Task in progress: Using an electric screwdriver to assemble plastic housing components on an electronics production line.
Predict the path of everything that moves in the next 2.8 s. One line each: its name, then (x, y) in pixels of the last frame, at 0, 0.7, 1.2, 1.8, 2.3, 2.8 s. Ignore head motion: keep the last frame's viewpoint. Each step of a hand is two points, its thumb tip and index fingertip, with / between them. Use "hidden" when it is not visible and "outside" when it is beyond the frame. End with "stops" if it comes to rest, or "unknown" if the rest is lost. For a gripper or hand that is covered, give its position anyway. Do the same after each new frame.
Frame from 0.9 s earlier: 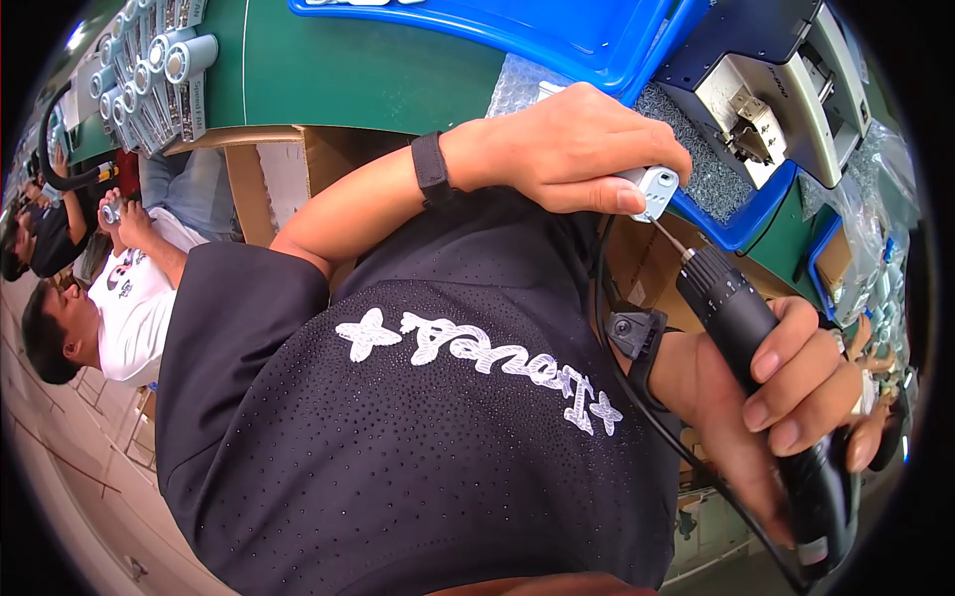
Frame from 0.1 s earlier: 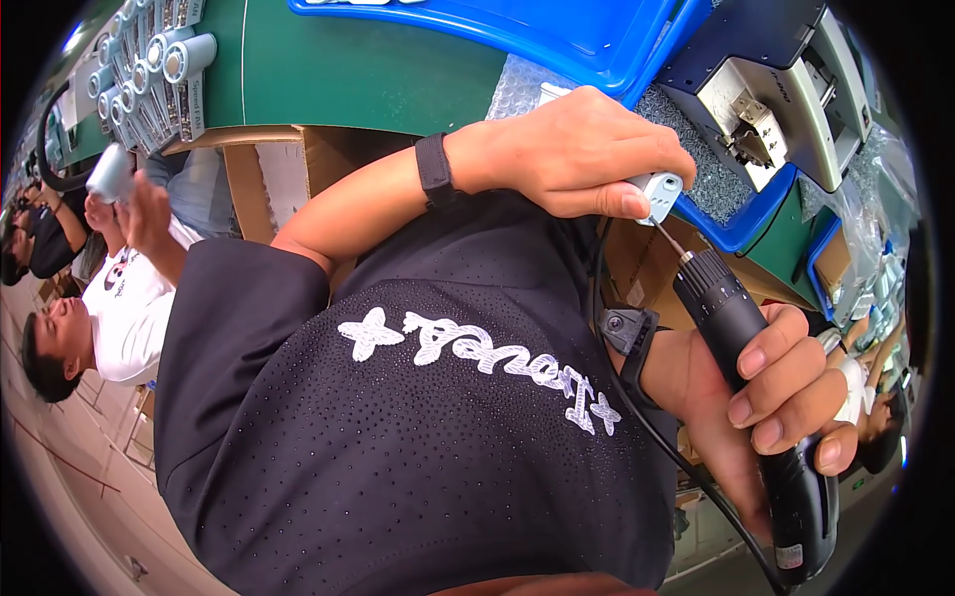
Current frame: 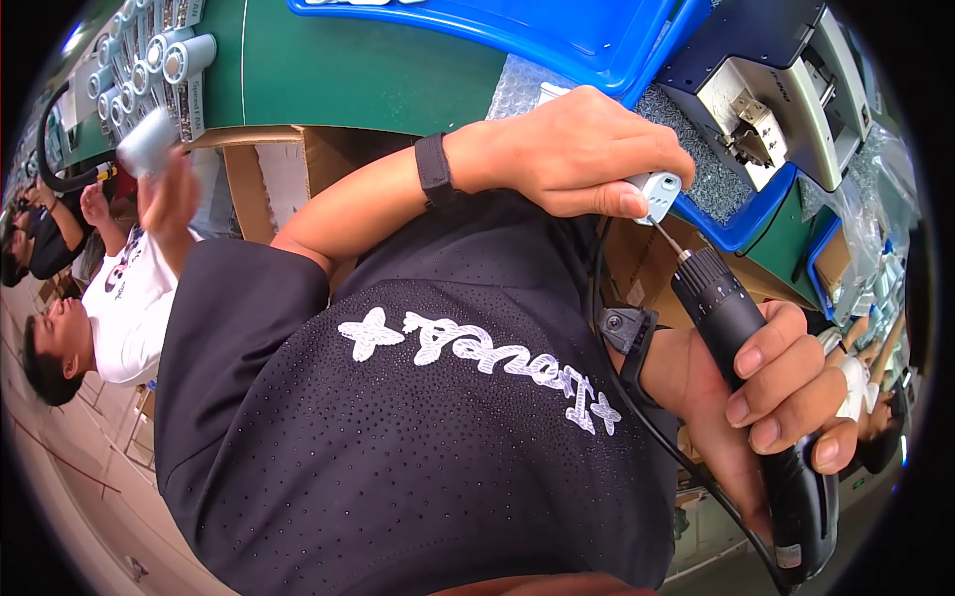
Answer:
black electric screwdriver: (758, 384) (736, 283) (686, 110) outside (692, 143) (864, 225)
light blue handheld fan housing: (189, 82) (189, 82) (189, 82) (194, 105) (548, 102) (626, 177)
small pale plastic end cap: hidden hidden hidden hidden (604, 120) (646, 180)
right hand: (746, 564)/(827, 461) (744, 400)/(784, 258) (606, 91)/(668, 78) outside (615, 128)/(666, 99) (906, 282)/(887, 186)

